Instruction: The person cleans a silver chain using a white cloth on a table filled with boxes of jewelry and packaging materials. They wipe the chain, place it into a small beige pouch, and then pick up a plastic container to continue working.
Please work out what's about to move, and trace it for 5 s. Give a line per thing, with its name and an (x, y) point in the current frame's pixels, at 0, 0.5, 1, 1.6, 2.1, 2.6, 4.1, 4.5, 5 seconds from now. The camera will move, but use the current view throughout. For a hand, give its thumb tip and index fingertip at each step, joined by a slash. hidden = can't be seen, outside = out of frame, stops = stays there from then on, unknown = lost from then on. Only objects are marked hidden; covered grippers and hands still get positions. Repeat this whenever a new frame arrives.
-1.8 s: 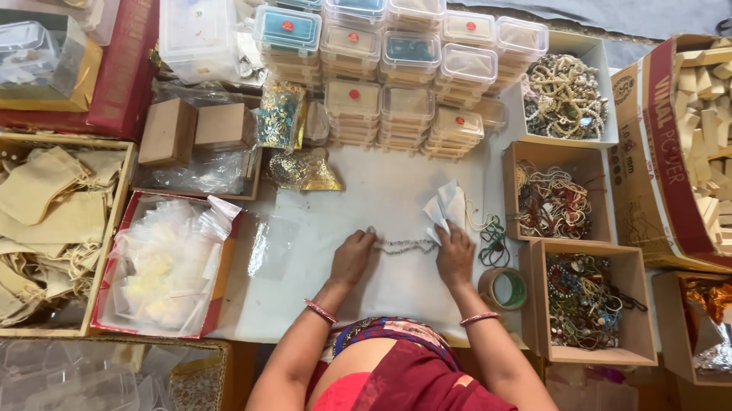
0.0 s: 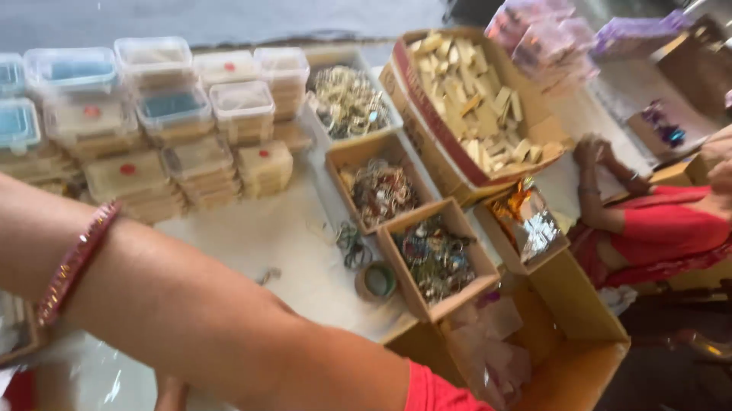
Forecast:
silver chain: (268, 276) (265, 269) (247, 281) (249, 282) (246, 290) (270, 267) (239, 291) (231, 295) (234, 295)
white cloth: hidden (186, 307) (272, 238) (274, 229) (265, 255) (223, 296) (302, 220) stops
left hand: (213, 333)/(209, 330) (219, 320)/(217, 317) (223, 314)/(221, 315) (220, 315)/(219, 317) (219, 318)/(218, 319) (221, 318)/(219, 321) (232, 292)/(243, 291) (220, 291)/(225, 297) (215, 289)/(219, 283)

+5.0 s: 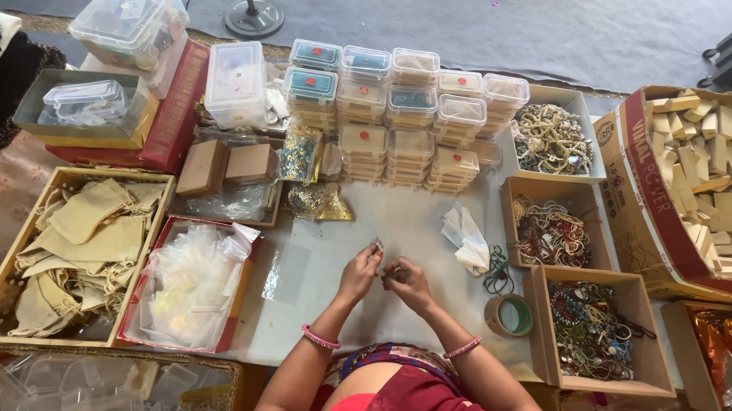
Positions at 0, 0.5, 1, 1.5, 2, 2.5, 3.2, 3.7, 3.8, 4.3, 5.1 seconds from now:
silver chain: (387, 265) (385, 258) (390, 269) (386, 270) (395, 275) (381, 272) (380, 282) (389, 281) (392, 281) (396, 286) (393, 288)
small clear plastic bag: hidden hidden hidden hidden hidden hidden (335, 243) (384, 260) (388, 257) (389, 265) (392, 277)
left hand: (379, 251)/(381, 250) (383, 256)/(388, 257) (388, 279)/(389, 278) (382, 274)/(380, 266) (389, 283)/(391, 278) (370, 278)/(367, 259) (330, 248)/(319, 234) (378, 262)/(354, 246) (379, 264)/(357, 245) (388, 278)/(388, 268) (383, 273)/(382, 273)
right hand: (386, 276)/(390, 270) (390, 267)/(394, 266) (391, 271)/(389, 256) (393, 267)/(385, 258) (403, 266)/(389, 265) (394, 266)/(385, 261) (385, 270)/(376, 269) (392, 268)/(387, 268) stops

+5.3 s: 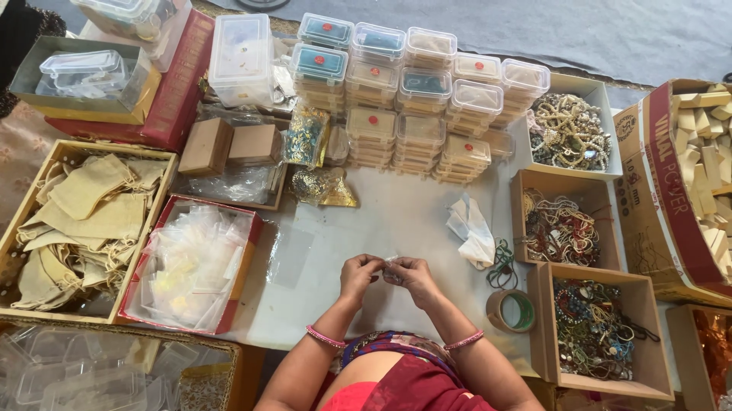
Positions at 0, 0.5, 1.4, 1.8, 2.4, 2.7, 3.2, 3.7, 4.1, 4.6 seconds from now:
silver chain: (392, 275) (397, 275) (382, 265) (380, 266) (388, 253) (396, 250) (408, 245) (406, 245) (400, 241) (412, 246)
small clear plastic bag: (391, 266) (389, 259) (382, 264) (380, 265) (387, 252) (396, 245) (407, 244) (406, 244) (400, 240) (412, 244)
small beige drawstring pouch: hidden hidden hidden hidden hidden hidden hidden (70, 272) (324, 212) (358, 237)
left hand: (378, 259)/(381, 262) (394, 269)/(388, 258) (392, 272)/(385, 256) (393, 269)/(388, 253) (399, 255)/(381, 242) (289, 230)/(260, 219) (96, 267)/(74, 273) (84, 267)/(83, 267) (326, 234)/(330, 226) (362, 260)/(359, 252)
right hand: (390, 263)/(386, 267) (394, 264)/(393, 267) (383, 267)/(382, 254) (383, 253)/(384, 240) (391, 269)/(390, 249) (402, 260)/(402, 244) (403, 274)/(409, 250) (401, 274)/(408, 249) (395, 272)/(402, 246) (407, 249)/(423, 245)

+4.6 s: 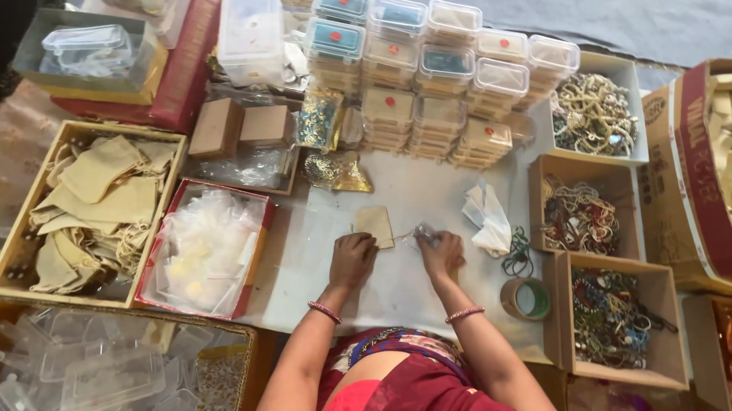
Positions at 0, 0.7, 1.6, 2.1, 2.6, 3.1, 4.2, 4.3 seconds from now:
silver chain: (426, 234) (405, 254) (434, 252) hidden hidden hidden hidden hidden
white cloth: (487, 218) (487, 218) (487, 218) (487, 218) (487, 218) (487, 218) (398, 223) (409, 222)
small clear plastic bag: (426, 233) (405, 253) (434, 250) (414, 237) hidden hidden hidden hidden
small beige drawstring pouch: (373, 226) (382, 234) (421, 252) (406, 240) (385, 236) (406, 247) (394, 253) (396, 245)
left hand: (377, 250)/(374, 241) (389, 245)/(385, 248) (421, 259)/(417, 257) (401, 242)/(395, 242) (379, 229)/(379, 234) (393, 232)/(399, 236) (380, 252)/(379, 245) (381, 252)/(380, 246)
right hand: (420, 238)/(437, 234) (399, 256)/(397, 248) (424, 255)/(431, 244) (409, 239)/(418, 231) (431, 238)/(437, 234) (454, 248)/(462, 240) (414, 264)/(398, 240) (421, 260)/(410, 234)

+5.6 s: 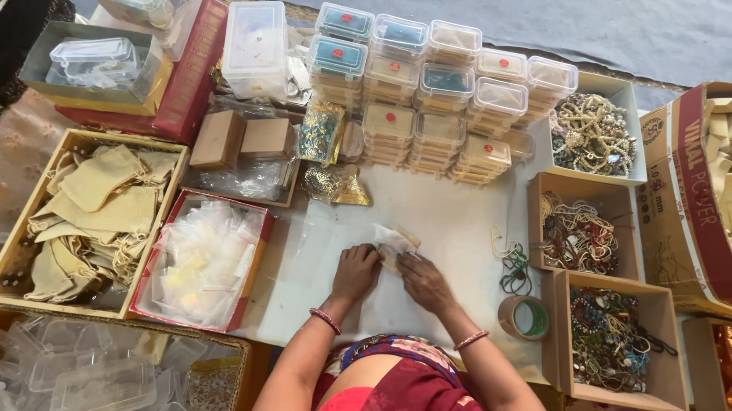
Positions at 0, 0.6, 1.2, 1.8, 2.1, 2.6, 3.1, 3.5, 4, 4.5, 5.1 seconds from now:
white cloth: (393, 244) (402, 232) (391, 225) (414, 224) (385, 242) (448, 215) (466, 232) stops
small beige drawstring pouch: (403, 242) (387, 246) (393, 249) (398, 251) (405, 244) (402, 251) (401, 254) (401, 252) (401, 251) (402, 259) (406, 269)
left hand: (379, 263)/(377, 256) (379, 265)/(379, 256) (381, 264)/(381, 256) (382, 265)/(382, 258) (381, 265)/(381, 258) (387, 268)/(384, 262) (384, 266)/(380, 255) (383, 264)/(382, 254) (389, 264)/(384, 263) (389, 280)/(389, 272) (397, 264)/(396, 249)
right hand: (405, 276)/(398, 262) (397, 273)/(388, 247) (399, 259)/(400, 232) (425, 258)/(419, 237) (407, 279)/(388, 261) (450, 252)/(453, 230) (422, 270)/(417, 265) (411, 274)/(401, 267) (404, 282)/(401, 267) (405, 276)/(405, 272) (411, 266)/(413, 258)

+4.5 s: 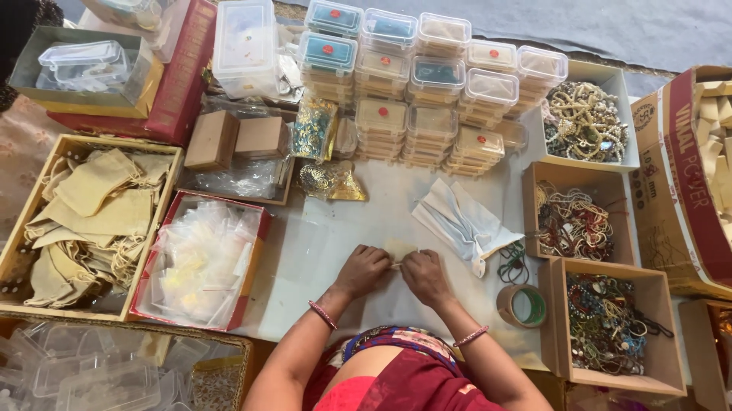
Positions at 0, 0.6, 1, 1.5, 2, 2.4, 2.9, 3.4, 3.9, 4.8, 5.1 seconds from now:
white cloth: (463, 223) (463, 223) (463, 223) (463, 223) (463, 223) (463, 223) (463, 223) (463, 223) (463, 223) (408, 189) (394, 216)
small beige drawstring pouch: (399, 250) (403, 259) (404, 253) (387, 259) (384, 259) (387, 258) (386, 261) (385, 259) (406, 249) (431, 247) (431, 247)
gold patterned foil pouch: (214, 385) (214, 385) (214, 385) (214, 385) (215, 357) (130, 349) (125, 351) (89, 345) stops
small clear plastic container: hidden hidden hidden hidden hidden hidden hidden (57, 384) (224, 232) (382, 222) (374, 231)
left hand: (388, 271)/(387, 263) (395, 255)/(394, 240) (395, 259)/(395, 246) (164, 316)/(131, 324) (182, 365)/(183, 356) (102, 372)/(91, 372) (175, 373)/(161, 365) (37, 387)/(62, 377) (254, 249)/(250, 247) (378, 243)/(366, 222) (374, 248)/(362, 209)
right hand: (403, 267)/(403, 262) (409, 257)/(411, 249) (402, 261)/(404, 248) (403, 251)/(407, 244) (401, 250)/(406, 244) (403, 250)/(408, 245) (402, 254)/(408, 247) (400, 255)/(403, 247) (412, 253)/(414, 242) (424, 212)/(422, 206) (377, 244)/(372, 232)

